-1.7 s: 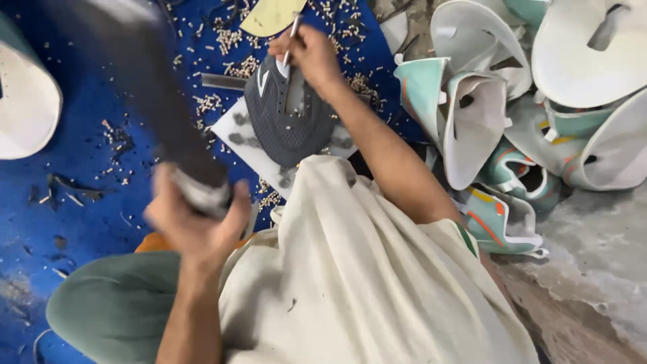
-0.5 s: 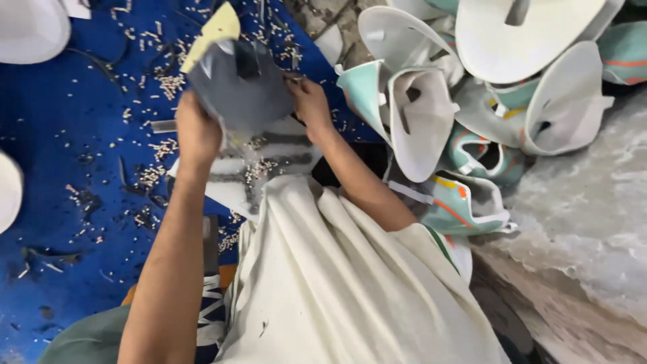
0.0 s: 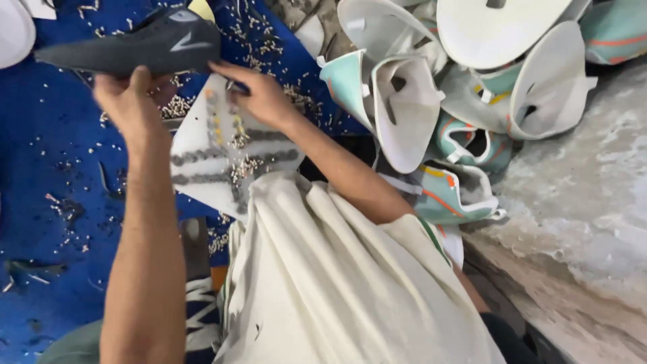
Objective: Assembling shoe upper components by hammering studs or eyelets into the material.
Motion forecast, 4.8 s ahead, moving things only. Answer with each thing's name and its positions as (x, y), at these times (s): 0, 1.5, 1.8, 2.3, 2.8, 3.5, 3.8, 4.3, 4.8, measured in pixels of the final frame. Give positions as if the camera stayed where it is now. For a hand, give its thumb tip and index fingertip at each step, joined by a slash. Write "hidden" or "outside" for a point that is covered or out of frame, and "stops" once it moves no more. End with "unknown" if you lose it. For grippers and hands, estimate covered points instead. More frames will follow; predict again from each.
flat metal striking bar with wrapped handle: (198, 283) (198, 283) (198, 283) (190, 250) (155, 278) (52, 258) (206, 193) (200, 181) (200, 175)
steel hole punch: (237, 87) hidden (274, 176) (258, 117) (230, 135) (234, 111) hidden hidden hidden
mint and white shoe upper: (404, 109) (206, 43) (232, 140) (228, 142) stops
left hand: (109, 81)/(115, 68) (147, 65)/(140, 36) (205, 200)/(216, 175) (233, 262)/(209, 231) (195, 294)/(139, 259) (191, 260)/(155, 249) (227, 232)/(205, 229) (227, 222)/(201, 222) (230, 211)/(205, 212)
right hand: (233, 101)/(217, 73) (246, 45)/(238, 13) (280, 167)/(258, 147) (252, 133)/(250, 127) (230, 143)/(229, 141) (229, 113)/(229, 113) (232, 141)/(227, 135) (232, 122)/(225, 115) (224, 112)/(219, 106)

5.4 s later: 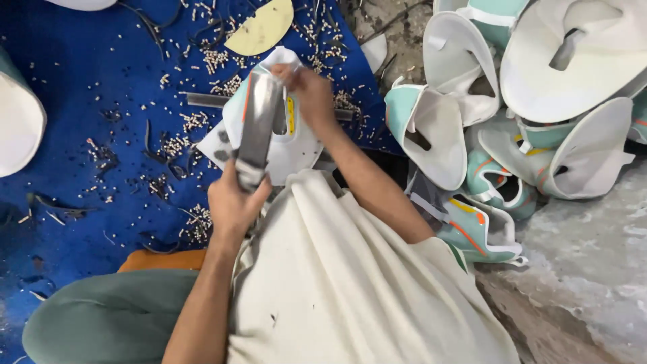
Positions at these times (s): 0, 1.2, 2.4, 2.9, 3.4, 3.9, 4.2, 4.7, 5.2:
flat metal striking bar with wrapped handle: (256, 136) (128, 330) (226, 158) (221, 148) (219, 147) (230, 134) (206, 252) (207, 260) (208, 278)
steel hole punch: hidden (262, 105) (275, 93) (274, 79) (276, 68) (265, 64) (363, 82) (420, 123) hidden
mint and white shoe upper: (278, 116) (275, 119) (280, 124) (277, 120) (275, 119) (276, 115) (282, 116) (298, 88) hidden
mint and white shoe upper: (427, 131) (427, 131) (427, 131) (427, 131) (427, 131) (427, 131) (427, 131) (429, 117) (265, 141)
left hand: (267, 174)/(246, 157) (237, 270)/(195, 239) (249, 193)/(225, 184) (248, 187)/(225, 175) (248, 184)/(220, 167) (243, 184)/(219, 176) (219, 266)/(183, 270) (260, 82)/(235, 69) (231, 141)/(227, 127)
right hand: (287, 70)/(282, 68) (258, 117)/(255, 117) (265, 89)/(262, 86) (265, 72)/(263, 72) (265, 63)/(262, 61) (262, 67)/(259, 65) (358, 82)/(348, 75) (403, 119)/(412, 122) (304, 185)/(298, 172)

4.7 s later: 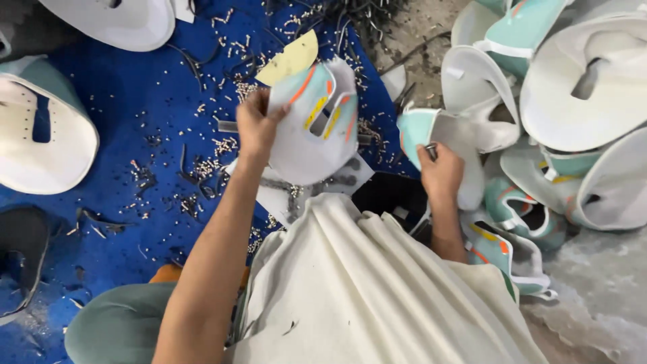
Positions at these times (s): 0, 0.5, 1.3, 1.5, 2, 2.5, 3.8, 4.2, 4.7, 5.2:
flat metal striking bar with wrapped handle: (222, 280) (222, 299) (222, 299) (222, 299) (233, 263) (148, 330) (162, 322) (254, 181) (261, 186) (184, 295)
steel hole punch: (432, 152) hidden hidden hidden (305, 134) (304, 143) (313, 114) (320, 101) (317, 110) (313, 101)
mint and white shoe upper: (440, 147) (280, 169) (296, 148) (296, 147) (295, 146) (297, 144) (292, 144) (295, 141) (294, 146) (291, 146)
left hand: (279, 113)/(257, 102) (250, 169)/(246, 157) (265, 197)/(288, 174) (276, 219)/(289, 190) (241, 283)/(219, 246) (256, 277)/(221, 246) (260, 290)/(209, 254) (274, 223)/(251, 204) (278, 216)/(254, 202) (271, 246)/(229, 208)
right hand: (415, 148)/(424, 150) (316, 210)/(311, 197) (334, 184)/(320, 165) (332, 184)/(320, 168) (299, 139)/(296, 137) (299, 150)/(289, 141) (305, 115)/(302, 117) (313, 102)/(308, 107) (312, 103)/(307, 105) (304, 101)/(303, 102)

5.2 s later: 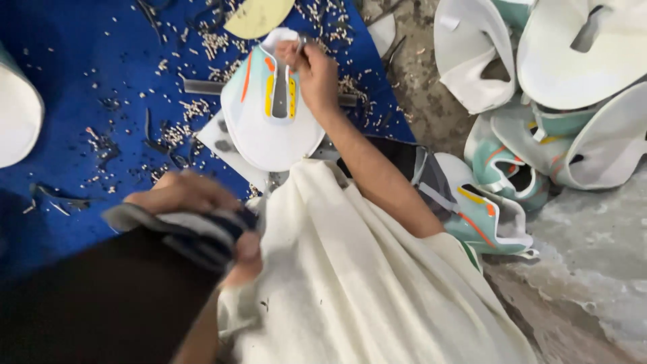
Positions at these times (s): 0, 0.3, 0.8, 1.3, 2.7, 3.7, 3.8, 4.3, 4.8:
flat metal striking bar with wrapped handle: (131, 283) (249, 133) (146, 259) (201, 157) (133, 255) (163, 142) (86, 211) (198, 136) (64, 224)
steel hole punch: (299, 51) (308, 48) (302, 44) (277, 71) (270, 64) (272, 33) (271, 29) (273, 16) (262, 24)
left hand: (258, 212)/(208, 170) (265, 172)/(241, 155) (267, 192)/(222, 158) (240, 209)/(214, 202) (245, 185)/(214, 162) (228, 200)/(191, 178) (220, 214)/(174, 202) (231, 186)/(211, 173) (205, 205)/(150, 176)
right hand: (288, 50)/(287, 51) (303, 40)/(294, 44) (289, 45)/(289, 45) (274, 68)/(271, 69) (259, 65)/(256, 63) (262, 28)/(262, 35) (261, 33)/(261, 40) (270, 10)/(264, 18) (255, 32)/(257, 33)

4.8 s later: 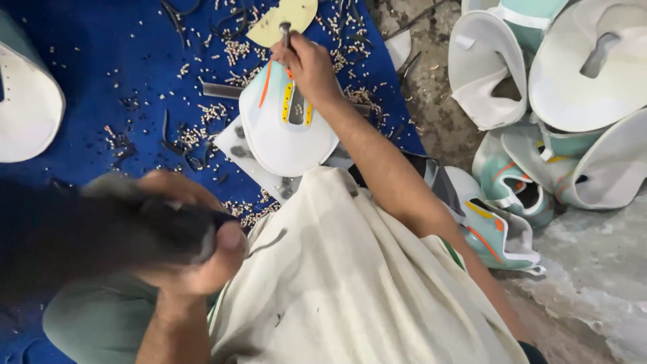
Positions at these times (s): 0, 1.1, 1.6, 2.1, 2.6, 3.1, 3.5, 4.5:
flat metal striking bar with wrapped handle: (116, 227) hidden (258, 207) stops
steel hole punch: (286, 38) (372, 72) (382, 149) (384, 109) (393, 133) (380, 190) (374, 158) (385, 130)
mint and white shoe upper: (290, 113) (256, 25) hidden hidden hidden hidden hidden hidden
white square punching board: (290, 142) (290, 142) (316, 133) (309, 127) (310, 125) (309, 126) (311, 124) (314, 120)
left hand: (239, 213)/(188, 183) (223, 54)/(193, 34) (271, 146)/(245, 111) (259, 128)/(237, 94) (264, 135)/(247, 106) (294, 205)/(296, 173) (266, 140)/(243, 105) (316, 211)/(304, 194)
right hand: (279, 46)/(280, 47) (360, 72)/(351, 70) (377, 147)/(377, 132) (375, 110)/(371, 108) (385, 134)/(385, 123) (372, 189)/(369, 181) (367, 160)/(381, 140) (371, 134)/(382, 112)

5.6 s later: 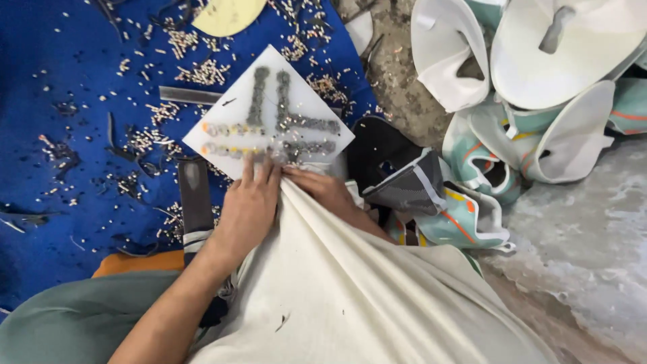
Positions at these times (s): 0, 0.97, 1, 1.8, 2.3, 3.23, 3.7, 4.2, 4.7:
flat metal striking bar with wrapped handle: (197, 227) (197, 227) (197, 227) (197, 227) (197, 227) (197, 227) (197, 227) (207, 225) (187, 241)
steel hole punch: hidden (320, 180) (319, 181) (357, 123) (500, 51) (359, 131) (308, 160) (289, 85) (272, 108)
mint and white shoe upper: (451, 55) (451, 55) (451, 55) (451, 55) (455, 56) (272, 44) (270, 106) (267, 105) (265, 112)
white square punching board: (269, 119) (269, 120) (271, 120) (266, 128) (273, 130) (271, 142) stops
left hand: (271, 189)/(277, 162) (269, 192)/(279, 167) (265, 188)/(273, 165) (219, 140)/(199, 118) (215, 127)/(188, 104) (237, 81)/(250, 53) (250, 180)/(271, 151) (237, 258)/(194, 218) (216, 267)/(161, 221)
right hand: (299, 185)/(292, 163) (307, 186)/(298, 166) (313, 181)/(304, 161) (336, 132)/(348, 123) (475, 56)/(493, 49) (307, 77)/(303, 48) (318, 156)/(301, 129) (283, 99)/(282, 93) (271, 115)/(265, 114)

